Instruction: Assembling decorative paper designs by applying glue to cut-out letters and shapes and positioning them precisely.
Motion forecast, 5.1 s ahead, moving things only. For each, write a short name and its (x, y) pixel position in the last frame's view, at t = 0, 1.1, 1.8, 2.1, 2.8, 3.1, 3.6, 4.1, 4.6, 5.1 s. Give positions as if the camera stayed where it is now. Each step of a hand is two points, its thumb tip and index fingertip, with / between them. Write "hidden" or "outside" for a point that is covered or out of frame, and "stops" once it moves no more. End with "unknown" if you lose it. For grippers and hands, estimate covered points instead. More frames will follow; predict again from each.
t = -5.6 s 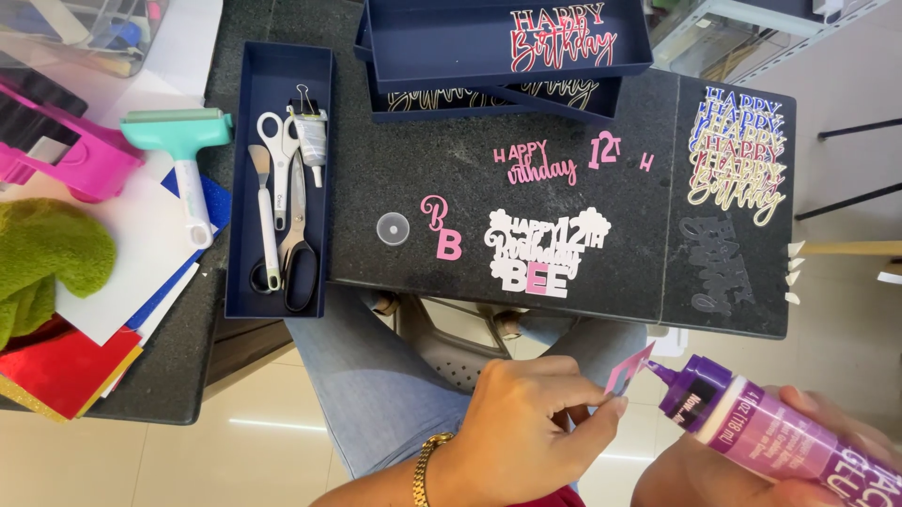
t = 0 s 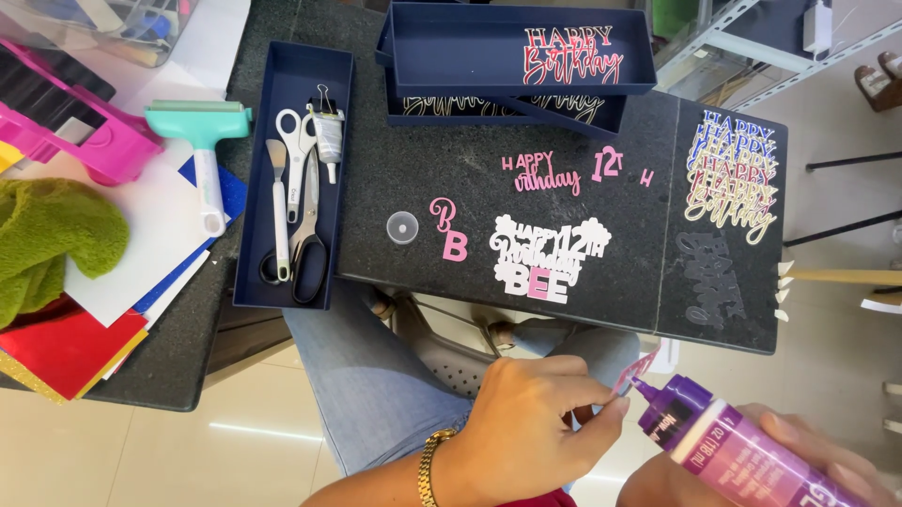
purple tacky glue bottle: (754, 459) (723, 462) (749, 458) (759, 453) (777, 371) (482, 211) (428, 201) (403, 214) (393, 214) (393, 214)
pink paper letter E: (636, 370) (633, 366) (632, 375) (637, 380) (538, 351) (334, 344) (287, 342) (293, 329) (351, 410) (462, 483)
lavender tweezers: (623, 390) hidden hidden hidden (537, 374) (349, 365) (299, 361) (308, 344) (360, 380) (444, 405)
left hand: (619, 396)/(596, 423) (610, 398)/(593, 422) (613, 404)/(593, 430) (619, 411)/(599, 435) (541, 389)/(529, 416) (354, 375)/(361, 397) (298, 369)/(309, 393) (308, 354)/(319, 362) (373, 391)/(383, 405) (459, 414)/(471, 444)
right hand: (781, 420)/(723, 423) (783, 476)/(756, 428) (783, 424)/(736, 409) (788, 416)/(728, 428) (764, 376)/(786, 345) (460, 214)/(478, 209) (410, 199)/(432, 188) (376, 233)/(411, 202) (402, 342)/(388, 338) (454, 382)/(450, 415)

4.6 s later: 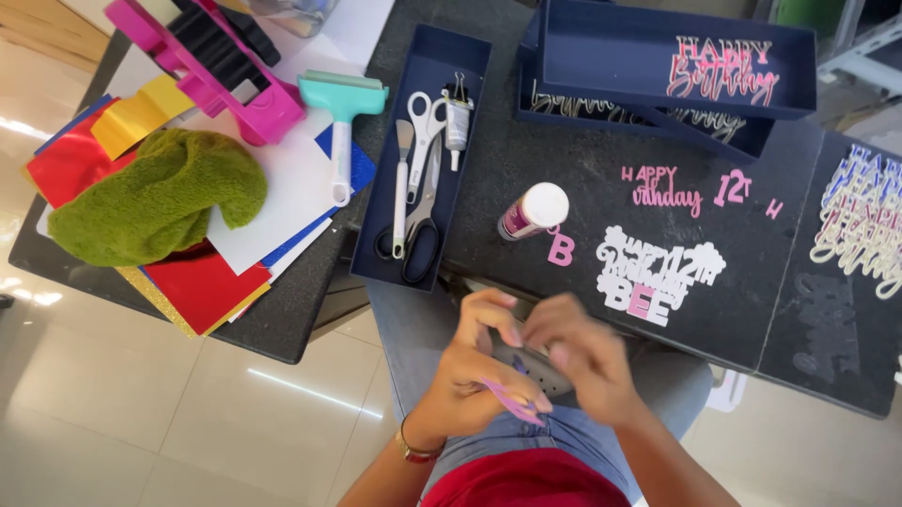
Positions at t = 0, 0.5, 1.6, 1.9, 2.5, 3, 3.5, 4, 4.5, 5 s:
pink paper letter E: (513, 401) (620, 495) (657, 310) (660, 310) stops
lavender tweezers: (523, 375) (599, 414) (717, 297) (719, 296) (717, 293) (718, 293) (723, 301) (669, 351) stops
left hand: (538, 388)/(545, 403) (616, 427)/(627, 458) (664, 295)/(674, 283) (662, 292)/(670, 282) (667, 283)/(677, 283) (674, 295)/(678, 286) (670, 296)/(676, 287) (671, 296)/(681, 286) (674, 293)/(685, 284) (665, 301)/(680, 299)
right hand: (561, 344)/(538, 337) (587, 390)/(577, 422) (706, 298)/(704, 310) (706, 296)/(703, 312) (705, 293)/(707, 314) (707, 292)/(711, 316) (712, 299)/(712, 314) (676, 336)/(672, 327) stops

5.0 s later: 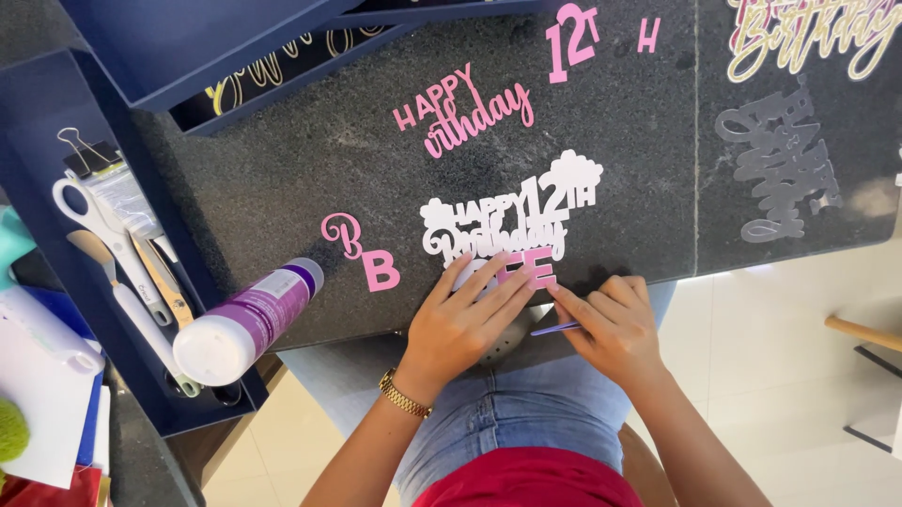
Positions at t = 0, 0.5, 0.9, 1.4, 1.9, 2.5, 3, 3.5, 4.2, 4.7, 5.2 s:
lavender tweezers: (558, 328) (561, 322) (559, 306) (557, 308) (577, 331) (563, 328) (594, 332) (554, 269) (548, 257) (556, 271) (564, 263)
left hand: (514, 298)/(536, 281) (515, 297)/(533, 283) (514, 299)/(530, 285) (514, 298)/(529, 286) (516, 297)/(529, 287) (511, 299)/(529, 286) (517, 288)/(497, 254) (515, 293)/(495, 260) (507, 293)/(489, 260) stops
right hand: (562, 300)/(552, 291) (557, 295)/(548, 276) (556, 283)/(551, 261) (556, 281)/(550, 259) (574, 293)/(561, 275) (559, 293)/(546, 275) (581, 296)/(575, 277) (544, 272)/(533, 254) (532, 263)/(525, 253) (531, 275)/(518, 263) (525, 281)/(521, 261)

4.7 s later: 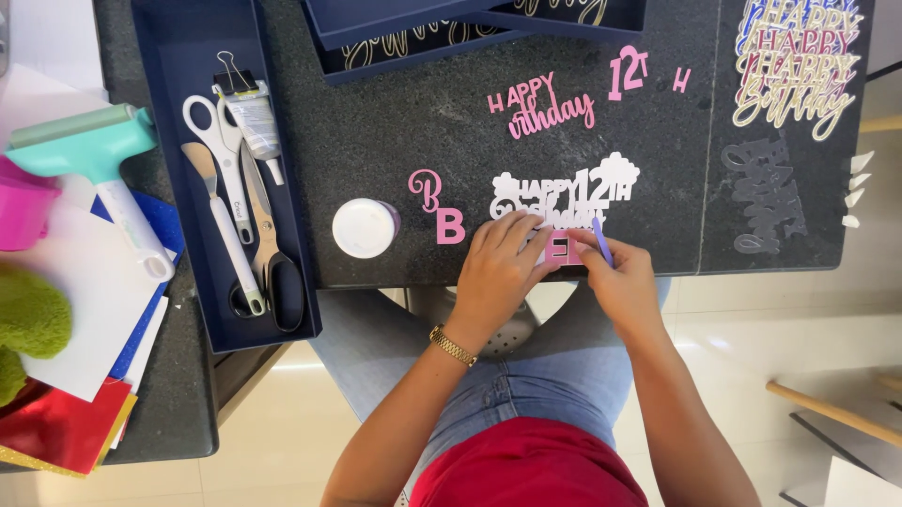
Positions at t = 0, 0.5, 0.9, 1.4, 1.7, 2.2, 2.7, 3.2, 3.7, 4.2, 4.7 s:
purple tacky glue bottle: (366, 225) (366, 225) (366, 225) (366, 225) (366, 225) (366, 225) (366, 225) (366, 225) (381, 218) (585, 301) (840, 495)
pink paper letter E: (557, 248) (557, 248) (553, 255) (610, 367) (621, 390) (619, 383) (579, 350) (331, 277) (370, 260) (391, 285) (597, 359)
lavender tweezers: (602, 242) (609, 237) (615, 243) (725, 354) (739, 372) (744, 373) (705, 446) (407, 327) (422, 304) (413, 374) (584, 426)
left hand: (556, 258)/(549, 228) (557, 260)/(549, 230) (552, 262)/(554, 251) (604, 418)/(606, 412) (610, 441)/(618, 439) (613, 431)/(619, 432) (595, 428)/(609, 374) (364, 304)/(378, 305) (388, 285)/(400, 282) (390, 350)/(406, 353) (570, 445)/(576, 457)
right hand: (580, 245)/(568, 235) (573, 249)/(570, 234) (585, 254)/(583, 241) (721, 354)/(700, 341) (726, 372)/(733, 359) (717, 368)/(736, 365) (682, 418)/(702, 428) (405, 267)/(417, 194) (360, 249)/(349, 205) (527, 315)/(564, 257) (741, 467)/(780, 441)

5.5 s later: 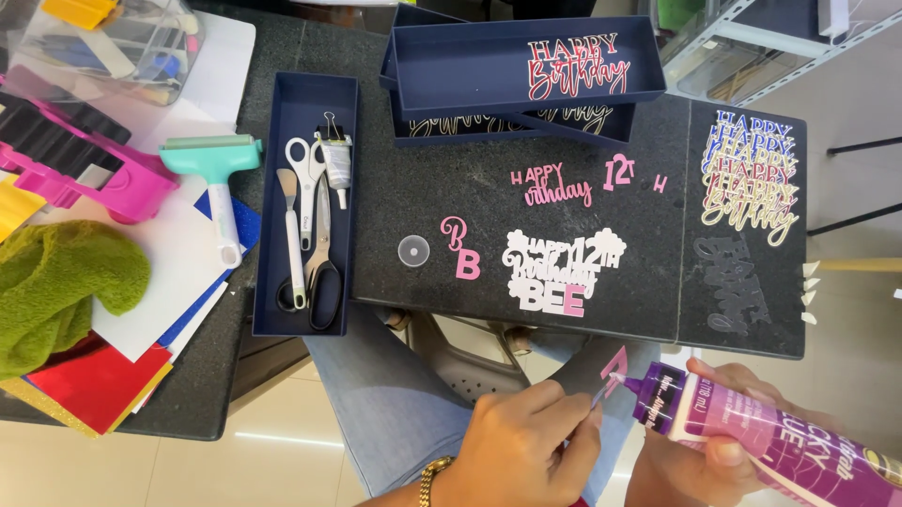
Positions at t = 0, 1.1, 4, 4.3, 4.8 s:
purple tacky glue bottle: (768, 432) (778, 437) (763, 461) (759, 461) (754, 461)
right hand: (703, 408)/(712, 415) (703, 384)/(726, 397) (699, 455)/(712, 412) (709, 438)/(704, 411) (702, 445)/(720, 404)

